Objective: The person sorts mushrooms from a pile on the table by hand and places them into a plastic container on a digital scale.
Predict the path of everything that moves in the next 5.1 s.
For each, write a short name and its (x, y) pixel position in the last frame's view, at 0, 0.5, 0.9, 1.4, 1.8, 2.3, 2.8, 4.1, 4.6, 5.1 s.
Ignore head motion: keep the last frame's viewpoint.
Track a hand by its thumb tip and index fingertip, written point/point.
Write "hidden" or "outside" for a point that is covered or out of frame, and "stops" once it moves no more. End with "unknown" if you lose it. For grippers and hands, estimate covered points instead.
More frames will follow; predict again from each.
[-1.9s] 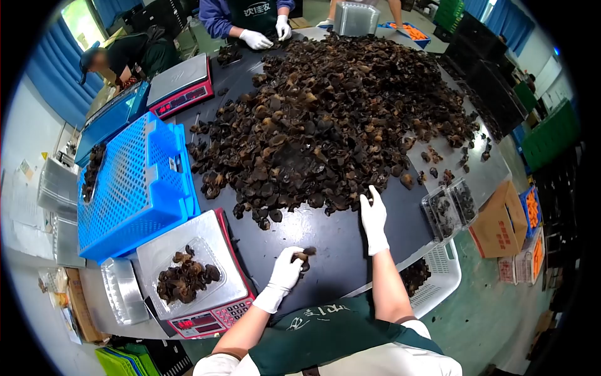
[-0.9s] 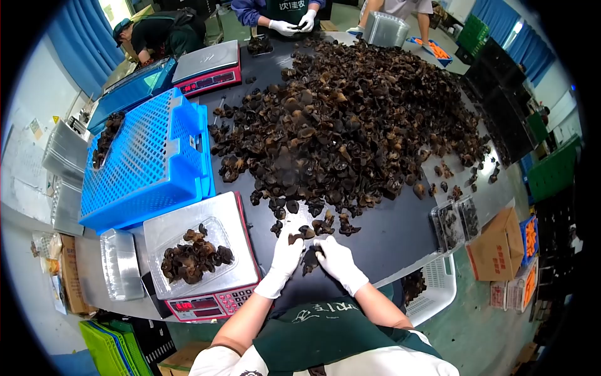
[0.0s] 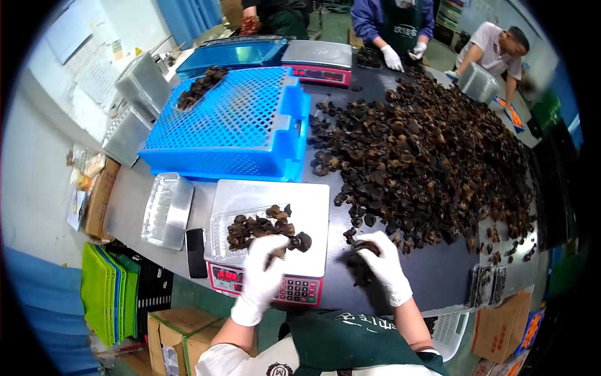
clear plastic container of mushrooms: (255, 233) (263, 234) (265, 236) (282, 234) (281, 241) (288, 243) (288, 240) (286, 240) (283, 242) (291, 237)
left hand: (274, 255)/(282, 242) (258, 255)/(236, 216) (246, 260)/(224, 215) (260, 252)/(254, 215) (275, 250)/(273, 218) (275, 271)/(257, 214) (268, 244)/(253, 211) (241, 226)/(245, 210) (250, 266)/(230, 217) (285, 262)/(281, 219)
right hand: (360, 250)/(359, 241) (269, 252)/(253, 218) (286, 263)/(275, 230) (292, 282)/(287, 267) (298, 234)/(299, 215) (380, 248)/(379, 244) (358, 261)/(361, 252) (312, 226)/(311, 210) (341, 243)/(339, 230) (309, 252)/(308, 224)

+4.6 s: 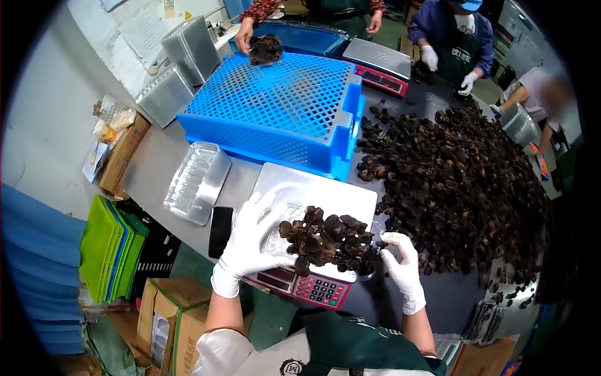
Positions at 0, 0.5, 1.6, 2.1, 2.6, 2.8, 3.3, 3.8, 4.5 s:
clear plastic container of mushrooms: (326, 242) (335, 238) (326, 238) (333, 237) (346, 243) (344, 241) (339, 241) (324, 238) (328, 239)
dark mushroom piece: hidden hidden hidden hidden hidden (424, 282) (425, 258) hidden hidden
left hand: (291, 262)/(282, 206) (324, 262)/(331, 219) (300, 248)/(303, 230) (354, 296)/(363, 281) (314, 274)/(325, 216) (311, 267)/(320, 219) (312, 270)/(305, 211) (247, 233)/(238, 206) (267, 236)/(267, 222)
right hand: (382, 253)/(384, 241) (351, 257)/(357, 229) (318, 280)/(319, 265) (378, 295)/(376, 286) (438, 315)/(444, 306) (421, 286)/(426, 276) (425, 262)/(427, 257) (344, 246)/(338, 234) (379, 274)/(378, 266)

